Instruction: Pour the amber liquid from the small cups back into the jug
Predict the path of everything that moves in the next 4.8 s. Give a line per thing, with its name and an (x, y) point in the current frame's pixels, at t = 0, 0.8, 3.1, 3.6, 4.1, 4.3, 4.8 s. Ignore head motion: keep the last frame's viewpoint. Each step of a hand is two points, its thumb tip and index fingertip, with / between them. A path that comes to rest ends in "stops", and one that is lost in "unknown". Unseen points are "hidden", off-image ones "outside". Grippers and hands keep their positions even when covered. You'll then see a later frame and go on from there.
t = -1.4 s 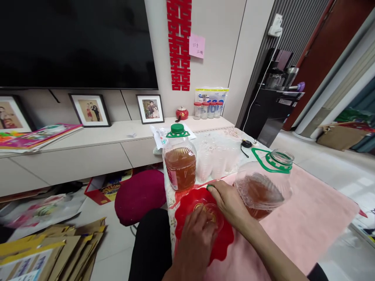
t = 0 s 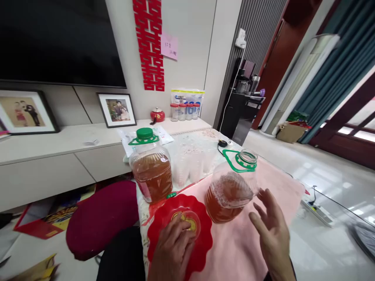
open clear plastic jug with green handle: (231, 190) (236, 191) (265, 209) (263, 217) (258, 201) (257, 202) (269, 200)
left hand: (190, 239)/(194, 236) (184, 230)/(181, 205) unknown
right hand: (250, 210)/(264, 191) (242, 213)/(232, 180) (287, 254)/(258, 209) (287, 246)/(251, 206) (265, 205)/(250, 190) (263, 205)/(247, 188) (293, 202)/(289, 185)

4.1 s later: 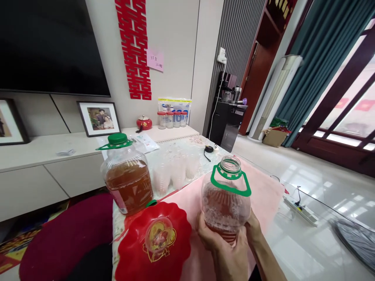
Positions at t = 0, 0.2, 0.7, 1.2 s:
right hand: (239, 206)/(228, 192) (236, 206)/(225, 190) (253, 197)/(248, 181) (254, 177)/(244, 172)

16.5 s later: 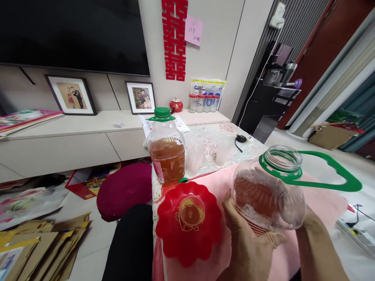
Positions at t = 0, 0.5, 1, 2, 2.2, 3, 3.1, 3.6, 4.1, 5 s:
open clear plastic jug with green handle: (268, 194) (251, 186) (250, 183) (257, 184) (251, 186) (266, 187) stops
small clear plastic cup: (191, 213) (191, 213) (191, 213) (191, 213) (191, 213) (191, 213) (191, 213) (192, 213) (200, 226) (242, 267)
left hand: (277, 229)/(237, 195) (258, 213)/(222, 193) (257, 211)/(229, 183) (280, 211)/(267, 180) (223, 186)/(241, 175) (203, 224)/(170, 186) (204, 223)/(171, 186) (204, 217)/(176, 186) (213, 232)/(181, 192) outside/(216, 218)

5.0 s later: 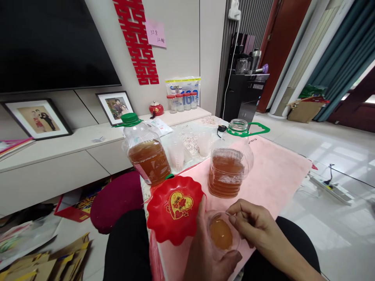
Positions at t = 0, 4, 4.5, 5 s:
small clear plastic cup: (222, 233) (251, 134) stops
right hand: (227, 214)/(228, 224) (257, 127)/(258, 128) (248, 148)/(244, 150) (243, 157)/(240, 160)

